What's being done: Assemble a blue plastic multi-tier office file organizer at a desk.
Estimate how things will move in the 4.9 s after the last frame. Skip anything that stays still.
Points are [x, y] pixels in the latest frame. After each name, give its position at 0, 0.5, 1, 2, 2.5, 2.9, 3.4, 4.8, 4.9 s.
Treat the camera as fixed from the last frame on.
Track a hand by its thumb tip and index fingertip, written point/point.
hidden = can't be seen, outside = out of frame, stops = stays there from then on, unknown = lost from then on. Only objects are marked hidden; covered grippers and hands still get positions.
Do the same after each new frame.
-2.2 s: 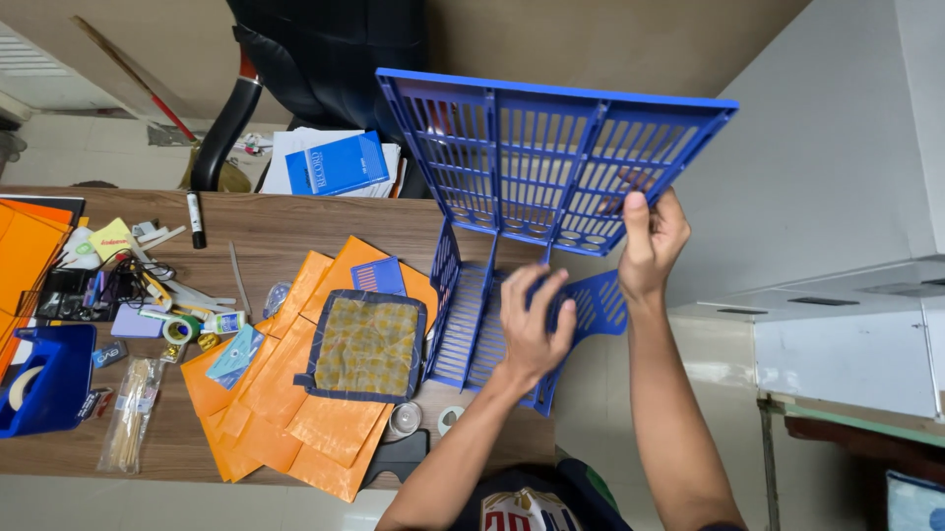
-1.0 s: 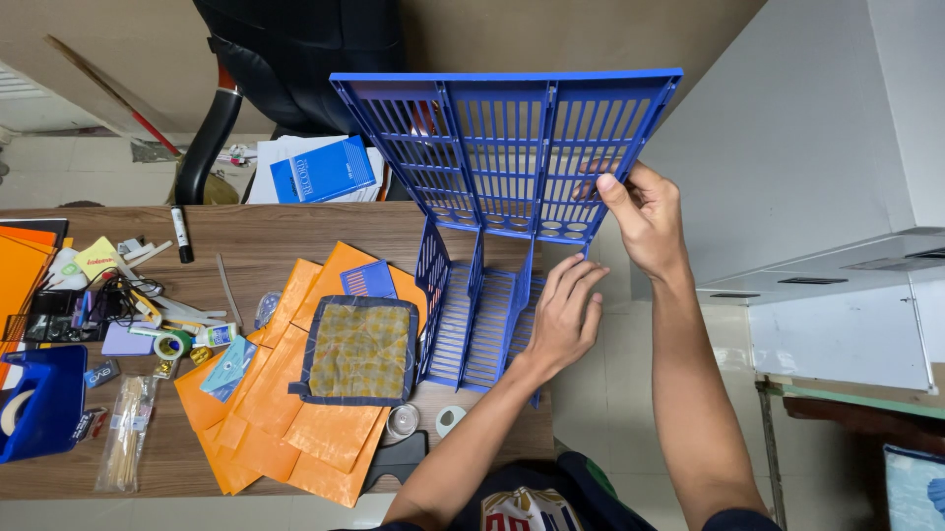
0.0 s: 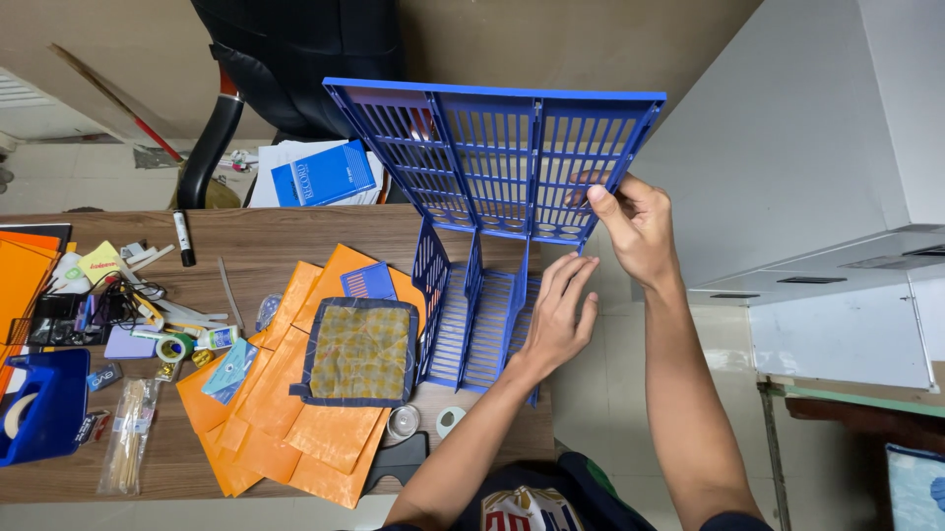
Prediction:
large blue slotted back panel: [495, 159] [487, 163] [512, 172] [516, 197] [512, 215] [505, 222] [508, 229] [484, 221] [486, 222]
left hand: [590, 296]/[595, 260] [571, 299]/[592, 258] [572, 305]/[596, 265] [419, 187]/[438, 180] [409, 206]/[439, 208] [395, 171]/[434, 172] [418, 183]/[448, 200] [606, 247]/[597, 188] [611, 243]/[599, 185]
right hand: [594, 188]/[582, 183] [586, 198]/[576, 193] [599, 205]/[587, 203] [587, 219]/[580, 215] [580, 230]/[574, 228] [627, 189]/[591, 170] [614, 199]/[575, 207] [583, 272]/[569, 265] [574, 274]/[562, 267]

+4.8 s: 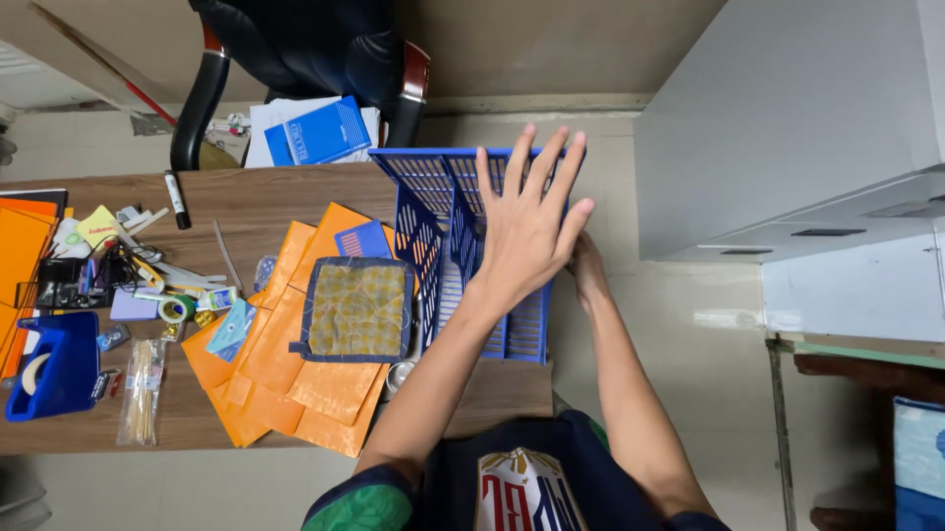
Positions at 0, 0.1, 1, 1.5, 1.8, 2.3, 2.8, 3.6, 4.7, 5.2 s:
large blue slotted back panel: [470, 177] [472, 179] [502, 197] [487, 198] [486, 197] [487, 193] [490, 195] [496, 185] [495, 173] [473, 151]
blue file organizer base with dividers: [472, 288] [474, 289] [498, 291] [473, 289] [472, 284] [475, 279] [482, 282] [478, 278] [494, 268] [487, 238]
left hand: [588, 203]/[578, 139] [594, 198]/[581, 136] [541, 212]/[522, 150] [406, 162]/[425, 163] [406, 164]/[424, 163] [408, 161]/[427, 163] [410, 162]/[430, 162] [409, 158]/[429, 165] [420, 147]/[435, 148] [387, 298]/[390, 281]
right hand: [575, 229]/[562, 222] [566, 231]/[555, 225] [631, 181]/[610, 158] [581, 163]/[559, 159] [572, 165]/[556, 163] [570, 163]/[554, 162] [574, 164]/[557, 164] [446, 153]/[459, 148] [452, 142]/[461, 111] [423, 295]/[430, 285]

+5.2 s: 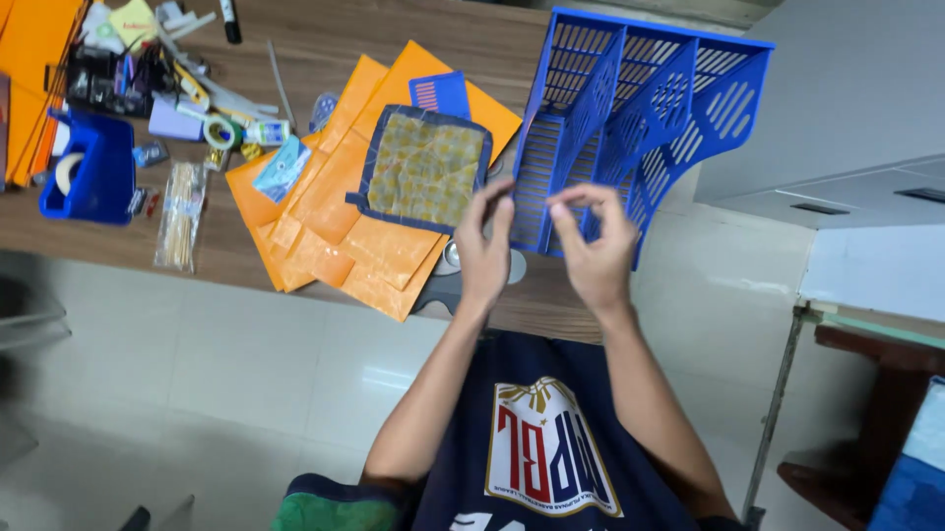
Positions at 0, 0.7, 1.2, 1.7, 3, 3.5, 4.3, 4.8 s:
narrow blue front panel with labels: [440, 97] [440, 97] [440, 97] [440, 97] [448, 143] [457, 157] [419, 164] [497, 251]
yellow checked pot holder: [424, 170] [424, 170] [392, 162] [390, 153] [319, 186] [331, 196] stops
orange envelope: [409, 184] [409, 184] [360, 165] [354, 163] [393, 173] stops
left hand: [507, 201]/[510, 184] [427, 225]/[423, 204] [394, 235]/[387, 188] [370, 201]/[367, 200] [413, 181]/[407, 154] [425, 214]/[423, 162] [359, 183]/[364, 172] [438, 234]/[448, 229]
right hand: [557, 206]/[568, 197] [446, 237]/[447, 234] [436, 194]/[437, 193] [449, 173]/[455, 163] [431, 187]/[442, 165] [454, 196]/[473, 165] [464, 181]/[472, 159] [561, 227]/[568, 211]

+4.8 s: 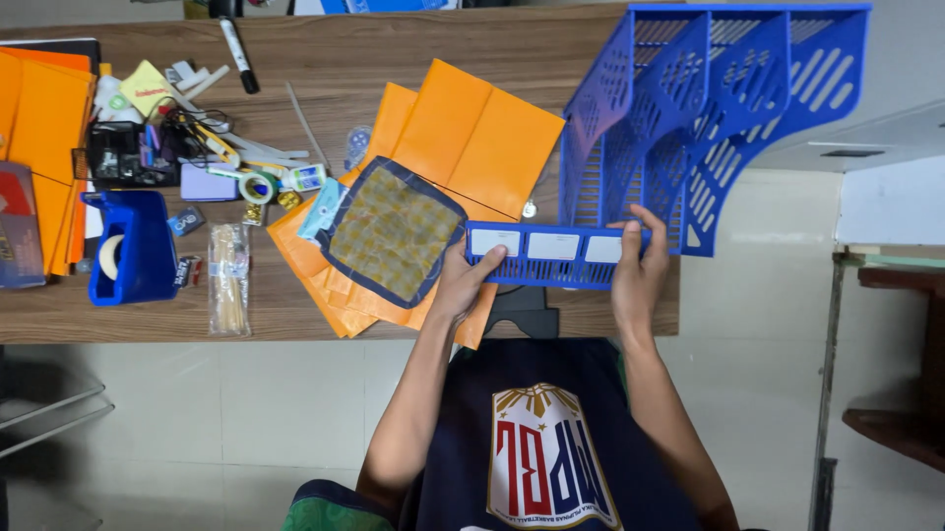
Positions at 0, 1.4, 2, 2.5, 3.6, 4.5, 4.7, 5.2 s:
narrow blue front panel with labels: [552, 255] [636, 276] [637, 274] [636, 270] [632, 268] [621, 267] [612, 269] [615, 274]
left hand: [503, 251]/[509, 244] [553, 280]/[538, 230] [553, 278]/[532, 235] [552, 276]/[530, 233] [547, 259]/[524, 231] [528, 254]/[523, 229] [517, 274]/[510, 257] [564, 268]/[579, 256]
right hand: [633, 226]/[635, 208] [697, 287]/[707, 276] [702, 287]/[712, 272] [699, 282]/[708, 268] [697, 274]/[700, 265] [687, 286]/[688, 288] [680, 289]/[685, 292] [673, 295]/[687, 291]

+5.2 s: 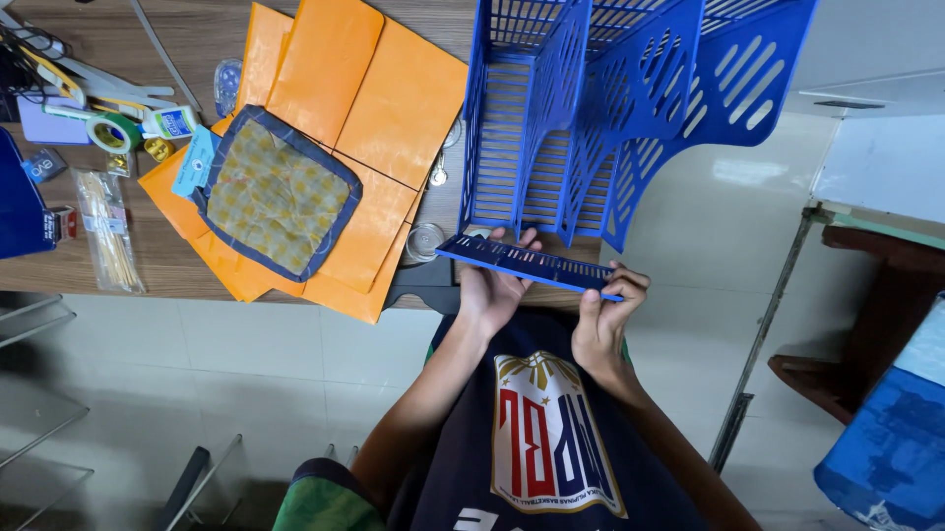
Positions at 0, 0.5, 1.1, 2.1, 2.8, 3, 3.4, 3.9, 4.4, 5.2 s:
narrow blue front panel with labels: [529, 265] [532, 266] [532, 266] [540, 263] [541, 261] [542, 262] [540, 264] [541, 264] [545, 267] [557, 264]
left hand: [488, 243]/[504, 232] [472, 239]/[512, 232] [476, 242]/[508, 234] [554, 240]/[561, 247] [555, 241]/[566, 248] [554, 245]/[565, 247] [557, 246]/[569, 249] [552, 245]/[559, 244] [553, 242]/[567, 247] [544, 231]/[590, 241]
right hand: [590, 292]/[608, 288] [588, 294]/[610, 289] [595, 287]/[615, 281] [599, 283]/[622, 274] [602, 281]/[624, 272] [604, 279]/[625, 269] [605, 280]/[625, 271] [605, 279]/[624, 270] [605, 283]/[626, 277] [621, 285]/[642, 273]

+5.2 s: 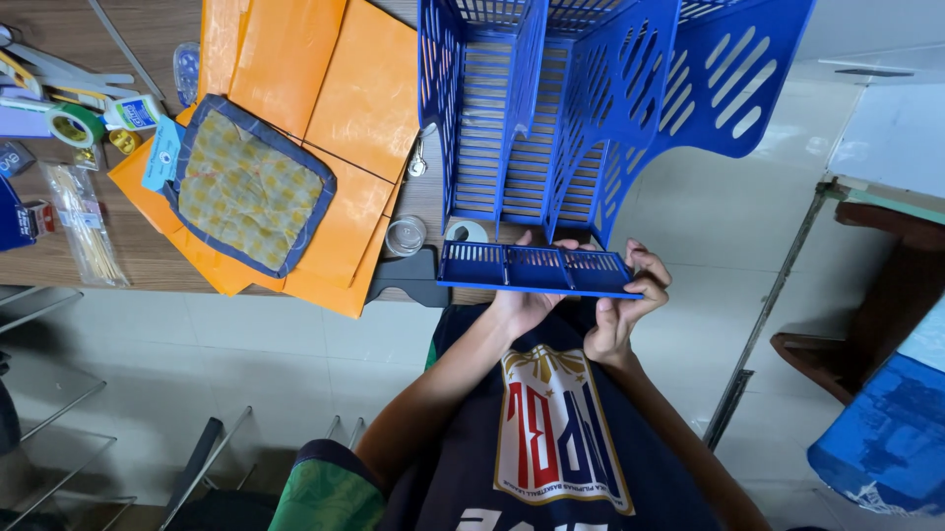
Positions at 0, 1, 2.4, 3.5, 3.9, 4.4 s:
left hand: [527, 232]/[574, 244] [519, 228]/[573, 236] [524, 243]/[553, 247] [427, 273]/[443, 224] stops
right hand: [604, 296]/[627, 283] [603, 291]/[622, 279] [607, 286]/[613, 264] [609, 289]/[618, 272] stops

